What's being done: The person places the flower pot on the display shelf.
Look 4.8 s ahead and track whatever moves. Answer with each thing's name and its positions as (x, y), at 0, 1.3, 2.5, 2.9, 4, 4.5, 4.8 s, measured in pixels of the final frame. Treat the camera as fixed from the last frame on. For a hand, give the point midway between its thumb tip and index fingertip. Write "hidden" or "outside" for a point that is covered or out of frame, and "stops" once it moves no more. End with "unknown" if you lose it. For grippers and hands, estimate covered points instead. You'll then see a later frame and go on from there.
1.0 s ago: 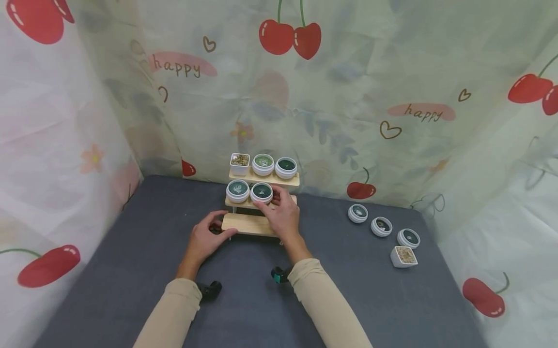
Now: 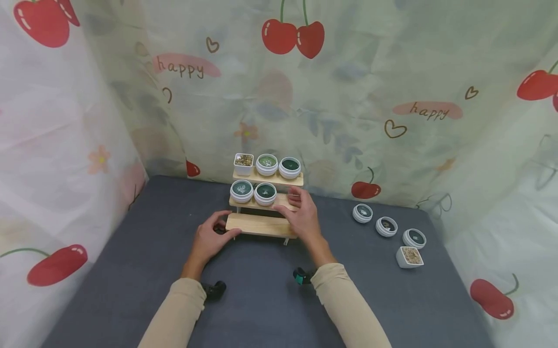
round white pot with pale green succulent: (363, 213) (363, 213) (355, 210) (345, 202) (293, 196) stops
right hand: (282, 196) (346, 203) (350, 206) (340, 198) (293, 196) stops

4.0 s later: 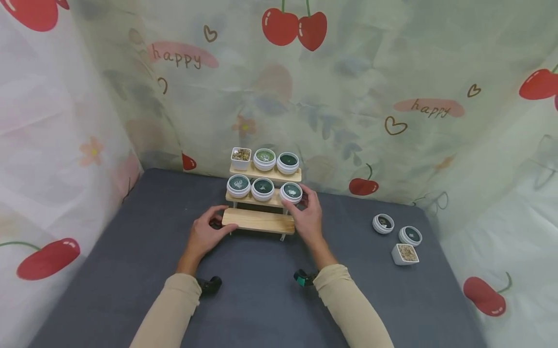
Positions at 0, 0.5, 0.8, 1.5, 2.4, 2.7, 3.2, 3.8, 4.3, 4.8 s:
right hand: (291, 192) (290, 192) (289, 191) (288, 194) (343, 199) (365, 205) (394, 224) (403, 242) (401, 247) (398, 239)

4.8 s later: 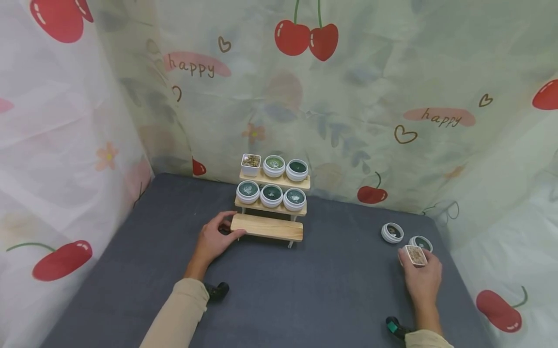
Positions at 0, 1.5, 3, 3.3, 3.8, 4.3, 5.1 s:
square white pot with pebbles: (414, 256) (305, 221) (245, 219) stops
right hand: (408, 248) (306, 219) (248, 218) (248, 218) (248, 218) (250, 219) (296, 221)

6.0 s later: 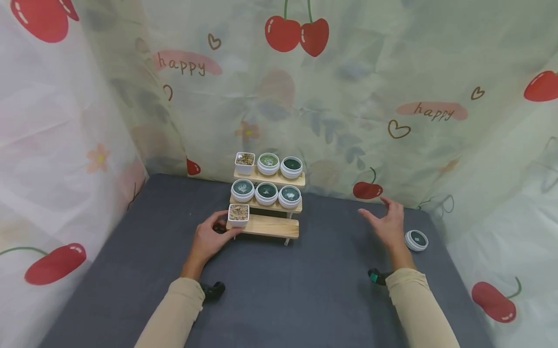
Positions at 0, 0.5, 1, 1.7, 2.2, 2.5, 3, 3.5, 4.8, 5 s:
round white pot with dark succulent: (388, 227) (388, 227) (388, 227) (386, 224) (367, 216) (355, 214) (337, 210) (312, 212) (266, 221) (264, 221)
right hand: (368, 203) (381, 207) (380, 216) (379, 215) (358, 208) (344, 207) (329, 207) (304, 209) (267, 220) (266, 220)

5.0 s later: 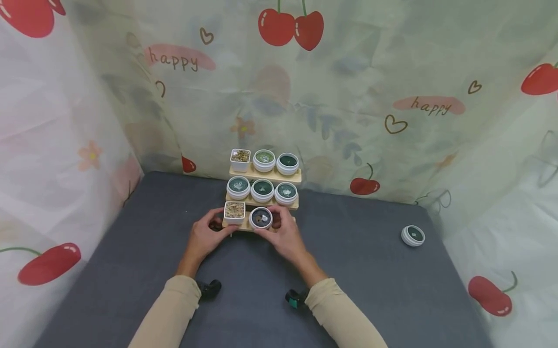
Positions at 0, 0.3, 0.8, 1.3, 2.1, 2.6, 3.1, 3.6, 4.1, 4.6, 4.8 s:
right hand: (262, 217) (261, 217) (261, 217) (269, 218) (307, 219) (346, 214) (380, 215) (399, 221) (400, 227) (408, 230) (409, 229)

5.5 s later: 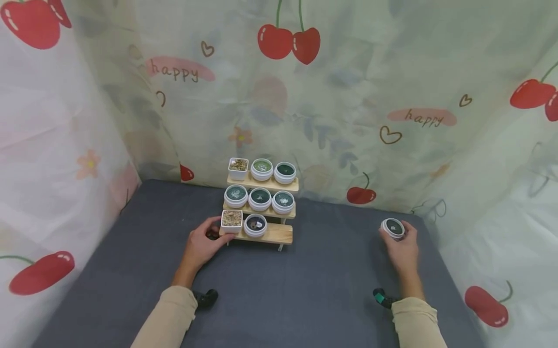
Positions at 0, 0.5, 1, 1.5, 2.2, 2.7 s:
round white pot with green succulent: (392, 229) (361, 218) (328, 217) (304, 221) (282, 230) (281, 228)
right hand: (389, 223) (357, 214) (325, 214) (303, 220) (283, 228) (283, 226)

